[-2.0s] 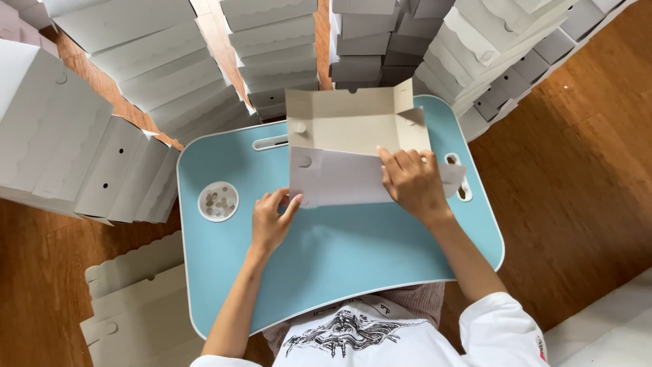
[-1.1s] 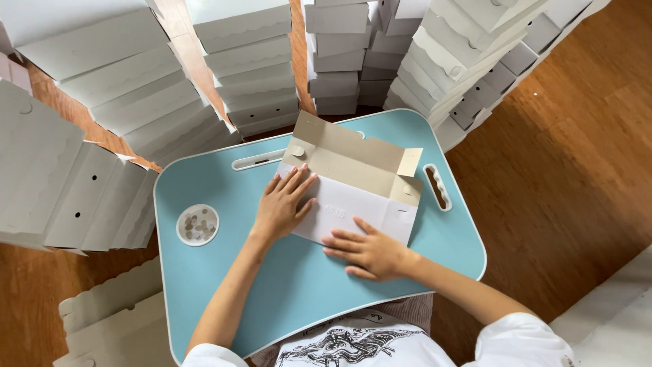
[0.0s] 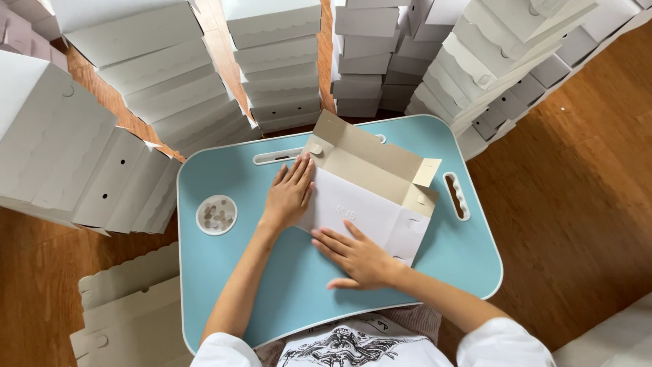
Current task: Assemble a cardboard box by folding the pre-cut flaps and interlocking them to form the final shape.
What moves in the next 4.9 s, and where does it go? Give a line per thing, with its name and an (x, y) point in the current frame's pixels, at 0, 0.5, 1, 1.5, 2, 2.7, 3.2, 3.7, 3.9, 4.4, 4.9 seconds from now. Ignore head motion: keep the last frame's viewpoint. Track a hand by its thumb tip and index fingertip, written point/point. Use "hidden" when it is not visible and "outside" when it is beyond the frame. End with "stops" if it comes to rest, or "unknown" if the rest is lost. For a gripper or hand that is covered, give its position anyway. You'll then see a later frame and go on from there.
white and tan pre-cut cardboard box blank: (365, 191) (370, 194) (374, 202) (373, 196) (363, 193) (346, 189) (340, 191) (322, 187) (311, 177) (323, 190) (344, 202)
left hand: (314, 185)/(314, 162) (321, 187)/(315, 158) (329, 190)/(313, 157) (329, 184)/(316, 158) (348, 222)/(339, 192) (314, 207)/(310, 186) (295, 201)/(286, 185) (249, 193)/(260, 184) (233, 193)/(250, 181) (265, 196)/(269, 186) (286, 207)/(262, 178)
right hand: (327, 289)/(313, 244) (347, 297)/(331, 251) (302, 272)/(285, 236) (339, 280)/(328, 241) (376, 221)/(383, 192) (345, 252)/(342, 215) (344, 255)/(339, 214) (343, 251)/(321, 184) (331, 226)/(328, 202) (334, 276)/(345, 255) (338, 257)/(340, 225)

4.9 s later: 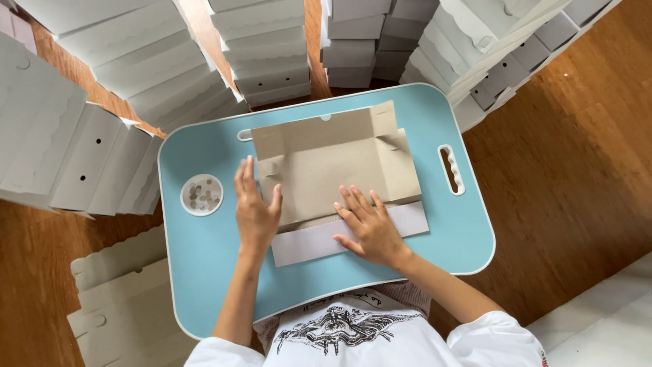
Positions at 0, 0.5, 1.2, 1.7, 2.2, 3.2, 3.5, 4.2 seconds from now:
white and tan pre-cut cardboard box blank: (338, 181) (351, 168) (350, 162) (351, 161) (350, 159) (350, 159) (349, 159) (357, 184)
left hand: (277, 188)/(249, 157) (332, 215)/(325, 182) (341, 225)/(333, 184) (351, 225)/(339, 185) (350, 225)/(339, 185) (355, 225)/(338, 183) (356, 225)/(338, 182) (356, 219)/(337, 190)
right hand: (333, 238)/(335, 206) (375, 191)/(379, 161) (327, 206)/(319, 173) (354, 164)/(354, 135) (327, 189)/(319, 160) (335, 179)/(330, 153) (363, 150)/(364, 124) (357, 166)/(371, 158)

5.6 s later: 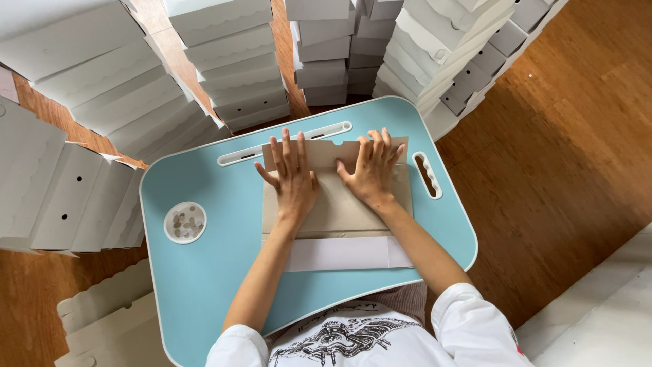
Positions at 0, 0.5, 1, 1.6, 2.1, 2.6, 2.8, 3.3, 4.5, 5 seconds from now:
white and tan pre-cut cardboard box blank: (338, 204) (337, 217) (337, 219) (347, 219) (352, 218) (354, 215) (355, 216) (352, 214) (351, 216) (342, 212)
left hand: (307, 173)/(300, 134) (307, 168)/(311, 151) (321, 187)/(316, 163) (331, 191)/(313, 164) (317, 199)/(298, 160) (320, 198)/(298, 160) (325, 197)/(302, 160) (335, 194)/(305, 161) (338, 194)/(305, 160) (331, 191)/(305, 164)
right hand: (339, 164)/(359, 142) (379, 168)/(368, 161) (324, 203)/(333, 155) (352, 144)/(350, 124) (304, 162)/(298, 139) (370, 118)/(378, 98) (356, 127)/(347, 102) (295, 154)/(290, 130) (295, 168)/(290, 145) (340, 211)/(332, 183)

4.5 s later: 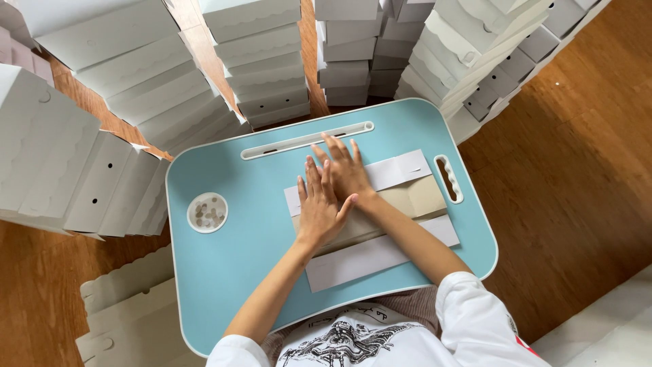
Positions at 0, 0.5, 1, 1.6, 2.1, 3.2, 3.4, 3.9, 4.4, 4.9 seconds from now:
white and tan pre-cut cardboard box blank: (370, 219) (361, 214) (338, 202) (337, 200) (335, 209) (310, 225) stops
left hand: (358, 197)/(327, 161) (351, 193)/(326, 165) (308, 177)/(285, 160) (285, 190)/(282, 157) (378, 285)/(395, 248) (380, 277)/(397, 243) (381, 283)/(395, 248) (379, 285)/(391, 248) (384, 284)/(392, 248) (385, 287)/(393, 248)
right hand: (315, 168)/(312, 146) (359, 214)/(352, 185) (374, 260)/(369, 260) (443, 226)/(445, 223) (405, 297)/(397, 287) (401, 243)/(405, 240) (401, 247)/(399, 241) (396, 254)/(400, 246) (398, 254)/(409, 211) (420, 249)/(422, 205)

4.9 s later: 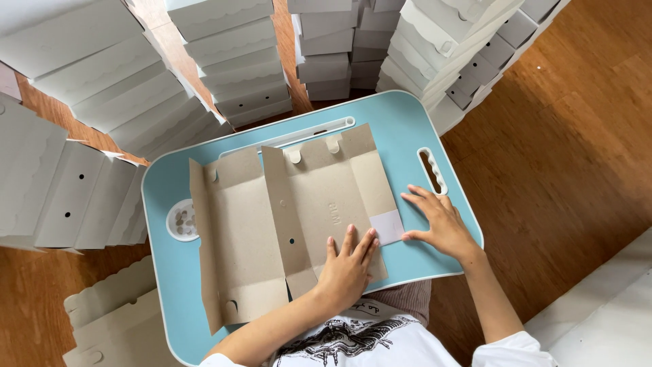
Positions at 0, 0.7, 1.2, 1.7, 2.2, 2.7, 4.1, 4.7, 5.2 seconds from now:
white and tan pre-cut cardboard box blank: (289, 221) (297, 215) (292, 206) (291, 206) (293, 208) (289, 209) (305, 200) (306, 185) (309, 189)
left hand: (371, 278)/(376, 240) (367, 278)/(367, 238) (319, 246)/(325, 222) (319, 245)/(327, 239) (332, 262)/(339, 243) (334, 257)/(338, 241) (360, 253)/(351, 228) (313, 261)/(332, 243) (324, 242)/(328, 217)
right hand: (402, 239)/(403, 195) (390, 256)/(379, 247) (378, 232)/(374, 204) (374, 241)/(368, 221) (363, 246)/(362, 206) (344, 248)/(338, 196) (379, 237)/(368, 192) (365, 251)/(373, 196) (381, 309)/(410, 279)

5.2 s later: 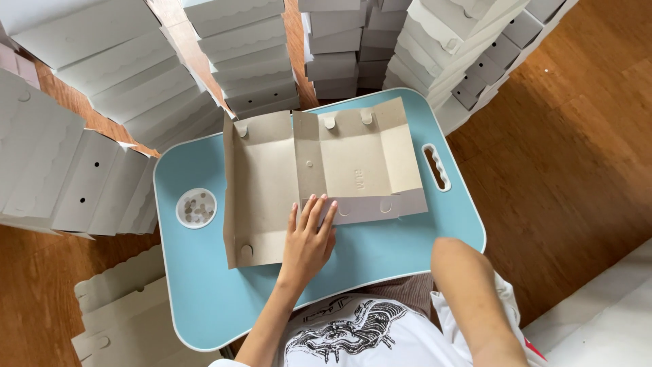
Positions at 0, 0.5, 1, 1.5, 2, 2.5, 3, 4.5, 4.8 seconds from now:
white and tan pre-cut cardboard box blank: (318, 176) (324, 181) (328, 188) (336, 189) (333, 189) (341, 188) (336, 184) (340, 187) (340, 188)
left hand: (331, 228)/(336, 204) (330, 234)/(335, 207) (329, 241)/(342, 221) (335, 256)/(346, 222) (344, 253)/(355, 228) (341, 255)/(354, 220) (320, 269)/(329, 244) (291, 248)/(289, 236) (292, 249)/(287, 222)
right hand: (387, 290)/(416, 257) (345, 284)/(344, 275) (335, 265)/(339, 252) (340, 255)/(345, 255) (365, 248)/(358, 232) (357, 278)/(356, 264) (345, 257)/(344, 248) (300, 252)/(292, 223) (298, 262)/(289, 230)

